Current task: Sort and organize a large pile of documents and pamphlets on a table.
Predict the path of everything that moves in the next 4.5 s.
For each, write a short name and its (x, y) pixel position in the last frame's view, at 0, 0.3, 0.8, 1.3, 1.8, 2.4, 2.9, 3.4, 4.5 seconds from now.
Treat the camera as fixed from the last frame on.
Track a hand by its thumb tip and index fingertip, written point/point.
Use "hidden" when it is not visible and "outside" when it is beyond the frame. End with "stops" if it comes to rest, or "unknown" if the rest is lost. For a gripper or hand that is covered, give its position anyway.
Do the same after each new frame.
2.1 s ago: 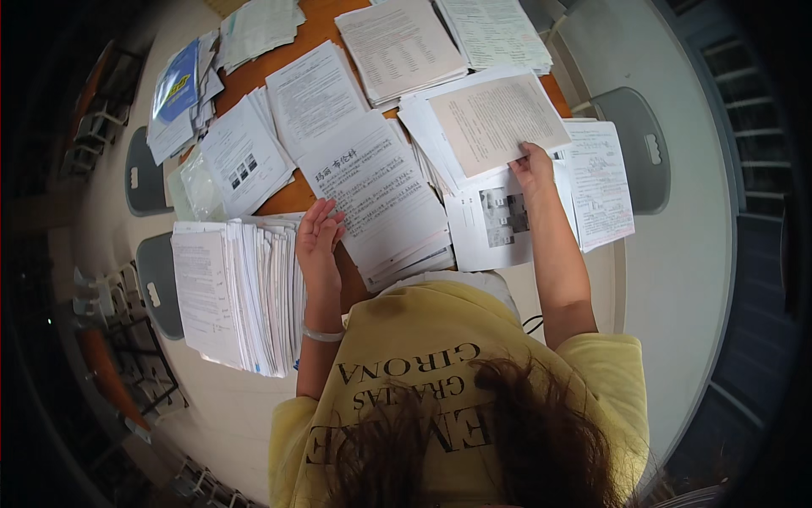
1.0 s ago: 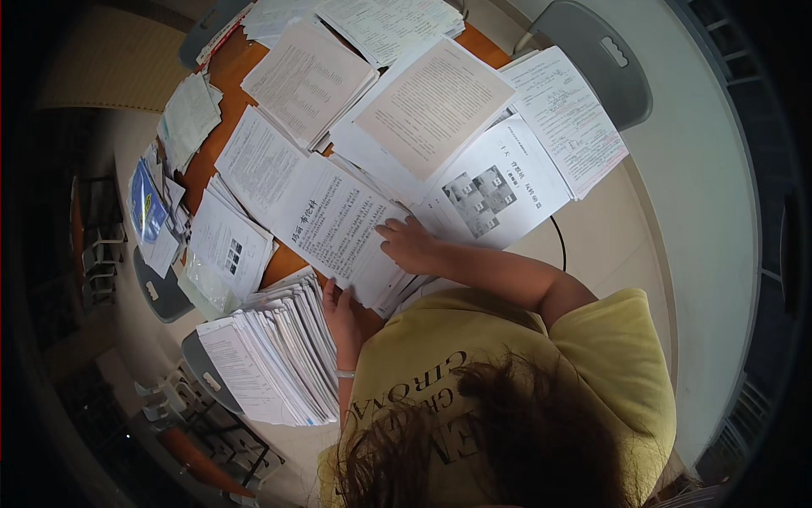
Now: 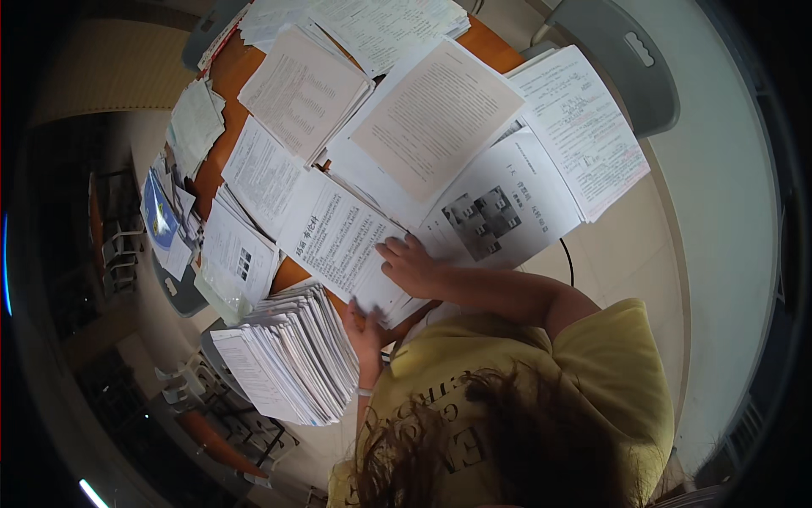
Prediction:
lined handwritten sheet with large title: (345, 244) (345, 244) (345, 244) (345, 244) (345, 244) (345, 244) (351, 257) (367, 293) (419, 144)
left hand: (371, 314)/(354, 302) (382, 316)/(356, 304) (387, 311)/(364, 295) (383, 298)/(366, 288) (382, 302)/(369, 292) (381, 306)/(369, 300) (357, 321)/(345, 307) (369, 331)/(361, 315) (370, 314)/(366, 307)
right hand: (400, 275)/(395, 266) (404, 277)/(394, 265) (409, 282)/(390, 266) (406, 272)/(388, 252) (407, 275)/(390, 259) (409, 277)/(391, 262) (414, 275)/(397, 273) (408, 293)/(401, 270) (465, 166)/(462, 148)

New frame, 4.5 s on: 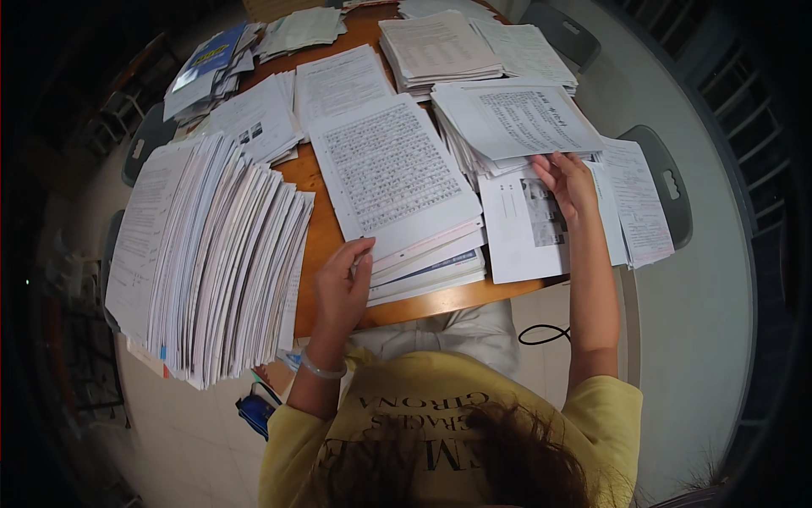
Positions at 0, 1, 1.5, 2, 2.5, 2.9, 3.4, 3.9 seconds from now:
grid paper essay sheet: (391, 171) (382, 173) (371, 215) (369, 223) (521, 118) (519, 119) (514, 124) hidden
grid sheet with red writing: hidden hidden (352, 132) (352, 132) (352, 132) (379, 181) (367, 206) (505, 110)
left hand: (366, 256)/(368, 244) (371, 252)/(366, 246) (301, 267)/(304, 249) (317, 272)/(315, 251) (351, 253)/(347, 234) (381, 261)/(375, 237) (340, 276)/(343, 272) (338, 275)/(331, 258)
right hand: (555, 154)/(550, 148) (430, 238)/(423, 213) (433, 274)/(427, 270) (452, 225)/(459, 195) (552, 158)/(547, 164) (569, 152)/(568, 154) (474, 182)/(466, 195) (544, 151)/(539, 144)

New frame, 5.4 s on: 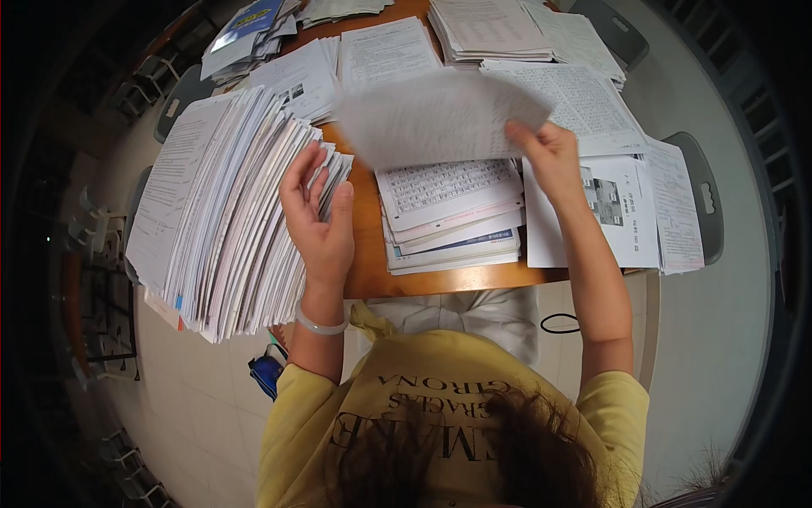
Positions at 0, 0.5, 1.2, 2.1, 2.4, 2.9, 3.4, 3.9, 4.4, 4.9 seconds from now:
two-column essay answer sheet: (444, 124) (496, 120) (482, 136) (473, 143) (468, 142) (469, 137) (462, 130) (457, 135) (450, 129) (457, 122)
grid essay sheet with red score: (444, 112) (585, 88) hidden hidden hidden hidden hidden (389, 139) (371, 118) (378, 114)
left hand: (354, 185)/(325, 155) (406, 173)/(374, 150) (402, 162)/(400, 147) (394, 168)/(397, 158) (392, 170)/(394, 158) (395, 166)/(397, 153) (406, 133)/(413, 125) (402, 142)/(410, 131) (396, 137)/(403, 128) (389, 132)/(402, 127)
right hand: (508, 135)/(507, 130) (565, 112)/(555, 104) (562, 108)/(549, 103) (553, 128)/(561, 109) (534, 137)/(536, 144) (535, 127)/(536, 137) (519, 116)/(516, 121) (516, 121)/(514, 126) (502, 134)/(503, 127) (511, 126)/(507, 121)

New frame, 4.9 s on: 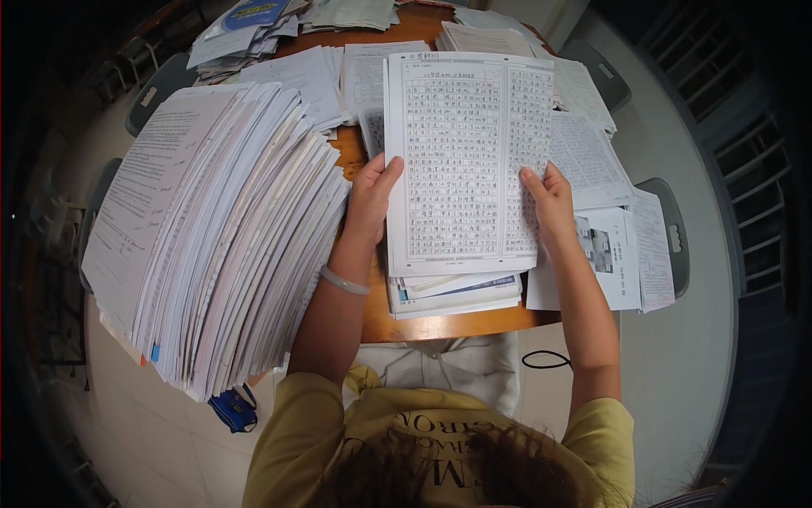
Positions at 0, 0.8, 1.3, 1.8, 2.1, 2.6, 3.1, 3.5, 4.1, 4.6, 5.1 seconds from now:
two-column essay answer sheet: (472, 159) (523, 132) (557, 137) (565, 138) (564, 141) (568, 139) (571, 138) (570, 140) (560, 141) (574, 150) (521, 159)
grid essay sheet with red score: (395, 140) (420, 156) (440, 158) (439, 155) (437, 161) (440, 160) (443, 161) (436, 159) (439, 157) (424, 158) (409, 160)
left hand: (399, 160)/(412, 156) (390, 156)/(407, 153) (389, 155)/(405, 151) (384, 157)/(398, 153) (375, 165)/(390, 160) (376, 168)/(393, 163) (376, 167)/(391, 159) (372, 166)/(387, 160) (380, 159)/(396, 153) unknown
right hand: (524, 170)/(518, 163) (574, 156)/(568, 149) (603, 165)/(597, 158) (610, 168)/(604, 158) (611, 170)/(606, 158) (610, 167)/(604, 157) (608, 168)/(603, 157) (609, 170)/(603, 160) (604, 170)/(598, 158) (596, 176)/(588, 167) (577, 173)/(571, 167)

